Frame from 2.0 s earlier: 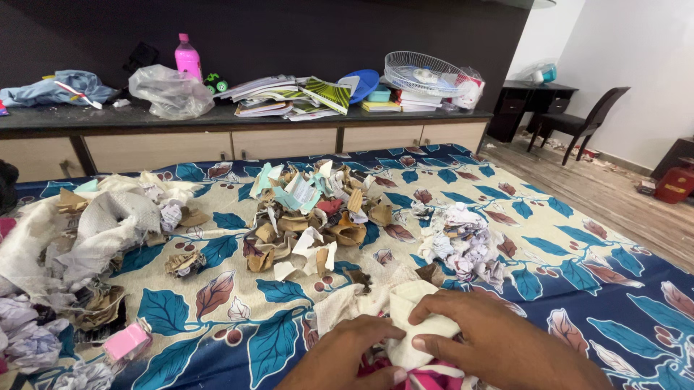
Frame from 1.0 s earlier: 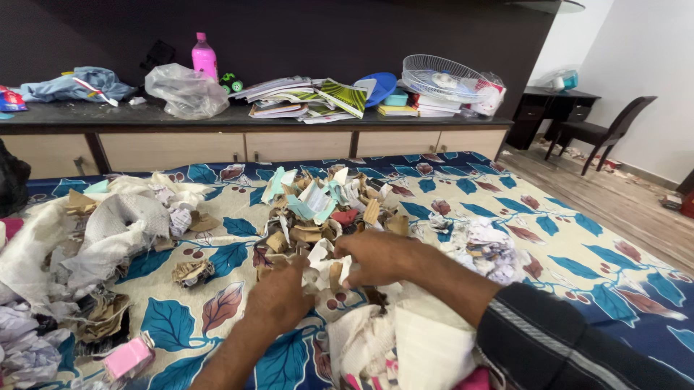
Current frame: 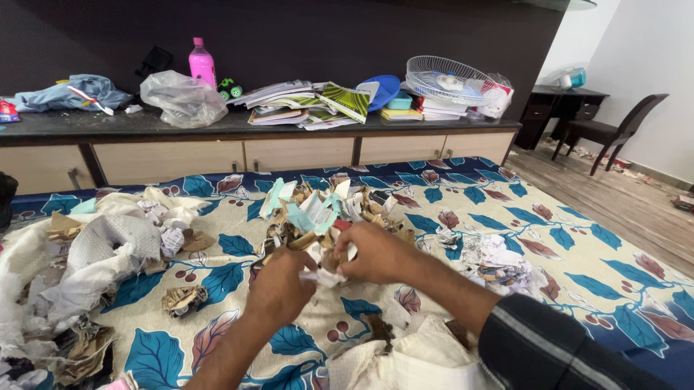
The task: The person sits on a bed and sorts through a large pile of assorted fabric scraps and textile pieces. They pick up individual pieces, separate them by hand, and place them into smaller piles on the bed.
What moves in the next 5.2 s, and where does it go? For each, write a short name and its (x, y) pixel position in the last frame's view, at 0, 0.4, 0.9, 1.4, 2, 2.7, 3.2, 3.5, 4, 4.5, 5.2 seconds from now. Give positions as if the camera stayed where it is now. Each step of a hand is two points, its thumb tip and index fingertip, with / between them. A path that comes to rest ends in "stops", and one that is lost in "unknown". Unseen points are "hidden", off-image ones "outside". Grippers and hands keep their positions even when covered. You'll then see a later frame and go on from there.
bunch of white card scraps: (323, 265) (328, 214) (335, 197) (340, 198) (340, 204) stops
bunch of brown cardboard scraps: (363, 269) (363, 269) (363, 269) (363, 269) (359, 269) (345, 270) (344, 266) (345, 271) (348, 280) stops
crumpled brown paper wad: (184, 300) (184, 300) (184, 300) (184, 300) (184, 300) (184, 300) (184, 300) (180, 302) (172, 306) (193, 315) (264, 267)
left hand: (311, 287)/(312, 270) (308, 236)/(309, 220) (324, 215)/(323, 196) (311, 219)/(314, 200) (329, 299)/(316, 268) (316, 308)/(311, 272) (296, 298)/(288, 278) (229, 295)/(216, 272) (175, 325)/(158, 288) (189, 327)/(181, 319) (246, 288)/(241, 270)
right hand: (344, 275)/(346, 264) (342, 225)/(346, 217) (344, 207)/(347, 200) (360, 214)/(355, 192) (364, 273)/(374, 233) (354, 306)/(363, 269) (351, 296)/(356, 249) (276, 307)/(281, 256) (201, 337)/(190, 278) (204, 335)/(194, 299) (279, 257)/(281, 243)

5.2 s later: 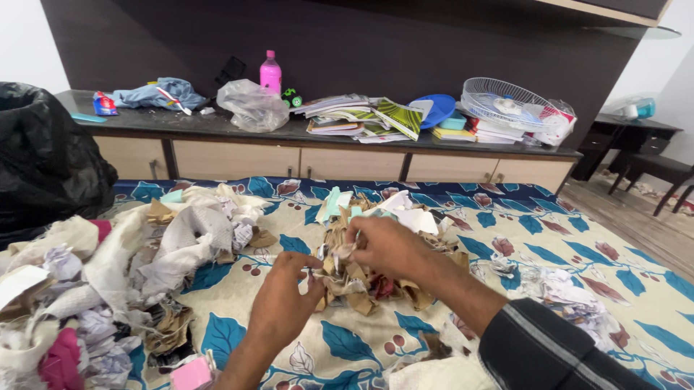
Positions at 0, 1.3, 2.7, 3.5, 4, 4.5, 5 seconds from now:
crumpled brown paper wad: (338, 265) (334, 284) hidden hidden hidden hidden hidden
small pink box: (191, 374) (191, 374) (197, 364) (228, 347) (234, 353) (241, 346) (257, 333)
torn brown cardboard piece: (169, 328) (169, 328) (169, 328) (169, 328) (176, 317) (180, 329) (234, 333)
left hand: (322, 283)/(318, 266) (314, 307)/(307, 288) (196, 375)/(185, 359) (151, 367)/(153, 344) (200, 367)/(178, 319) (187, 347)/(176, 324) (239, 347)/(232, 328)
right hand: (353, 258)/(355, 245) (332, 274)/(323, 231) outside/(197, 355) (232, 348)/(242, 352) (237, 349)/(237, 333) (241, 342)/(237, 333) (253, 323)/(250, 316)

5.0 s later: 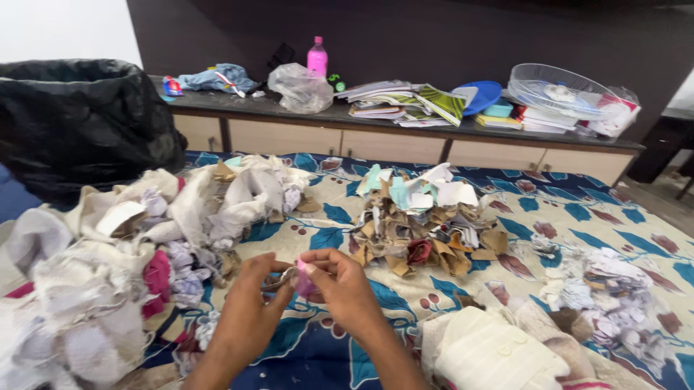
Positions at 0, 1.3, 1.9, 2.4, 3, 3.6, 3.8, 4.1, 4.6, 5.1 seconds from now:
small pink box: (305, 278) (413, 212) (416, 228) hidden hidden hidden hidden hidden hidden hidden
torn brown cardboard piece: (284, 277) (391, 204) (389, 216) (382, 218) hidden hidden hidden hidden hidden hidden
black and white printed carton scrap: hidden hidden hidden hidden hidden hidden hidden hidden (239, 246) (283, 253)
left hand: (293, 282)/(286, 267) (405, 213)/(398, 190) (393, 233)/(394, 205) (380, 235)/(384, 206) (336, 238)/(341, 214) (253, 282)/(248, 253) (253, 285)/(243, 257) (252, 285)/(230, 254) (256, 272)/(238, 244) (279, 255)/(277, 248)
right hand: (305, 264)/(300, 260) (412, 231)/(419, 212) (410, 241)/(414, 226) (411, 239)/(412, 228) (359, 246)/(353, 236) (290, 293)/(284, 282) (288, 296)/(282, 286) (284, 302)/(277, 289) (287, 298)/(284, 274) (293, 278)/(307, 245)

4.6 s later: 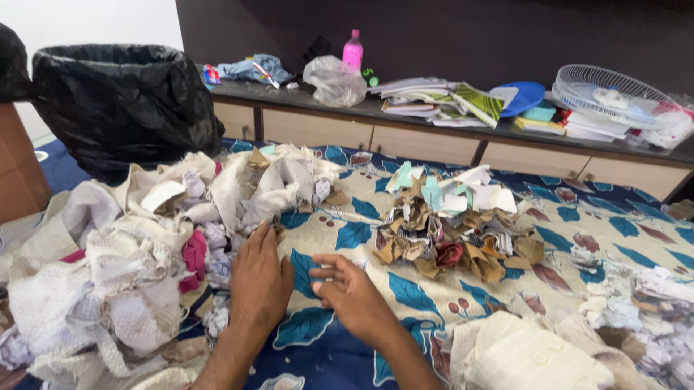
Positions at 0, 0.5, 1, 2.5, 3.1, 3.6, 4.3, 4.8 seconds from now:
black and white printed carton scrap: (271, 230) (313, 239) (322, 240) (411, 201) (431, 202) (421, 207) (412, 207) (423, 208)
left hand: (286, 257)/(270, 228) (310, 242)/(308, 235) (318, 244)/(320, 241) (414, 220)/(406, 210) (428, 214)/(420, 207) (422, 221)/(414, 210) (394, 223)/(385, 205) (338, 254)/(341, 237)
right hand: (315, 286)/(312, 261) (323, 265)/(338, 235) (334, 260)/(340, 237) (427, 229)/(428, 214) (447, 229)/(448, 208) (450, 227)/(449, 212) (419, 231)/(410, 218) (355, 253)/(342, 245)

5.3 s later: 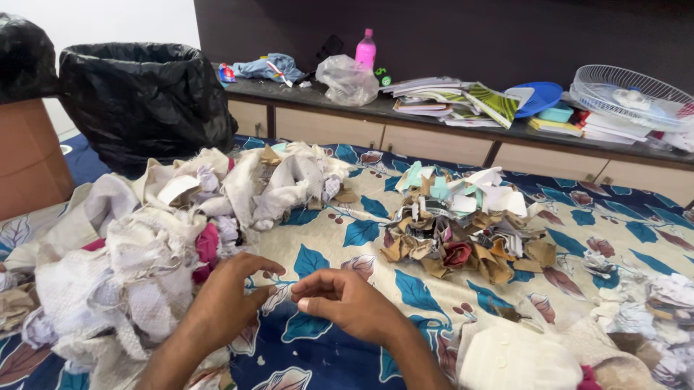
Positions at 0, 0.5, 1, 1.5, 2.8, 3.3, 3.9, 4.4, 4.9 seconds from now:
crumpled white paper wad: (248, 300) (254, 302) (297, 288) (312, 275) (688, 265) outside (678, 284) (693, 285) (683, 281)
left hand: (273, 290)/(280, 266) (262, 300)/(270, 267) (298, 277)/(296, 273) (300, 280)/(307, 269) outside/(684, 241) outside (652, 308)/(653, 285) (672, 313)/(658, 266) (656, 310)/(639, 268)
right hand: (301, 306)/(292, 294) (292, 312)/(285, 297) (286, 313)/(291, 270) (299, 284)/(299, 269) outside/(689, 249) outside outside outside outside

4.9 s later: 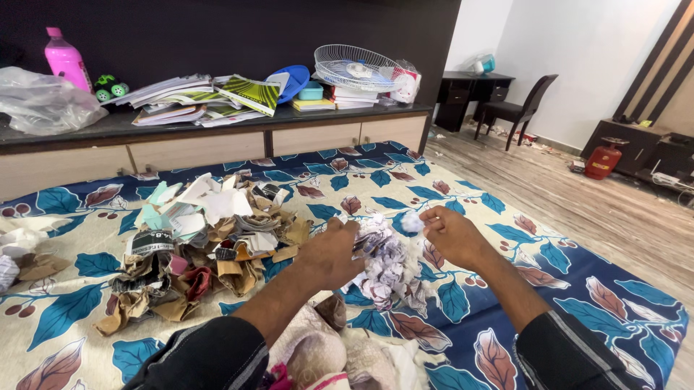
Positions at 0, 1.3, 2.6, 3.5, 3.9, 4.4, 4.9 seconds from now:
left hand: (363, 264)/(350, 230) (363, 268)/(350, 238) outside outside outside outside outside
right hand: (427, 232)/(424, 220) (422, 250)/(409, 241) outside outside outside outside outside

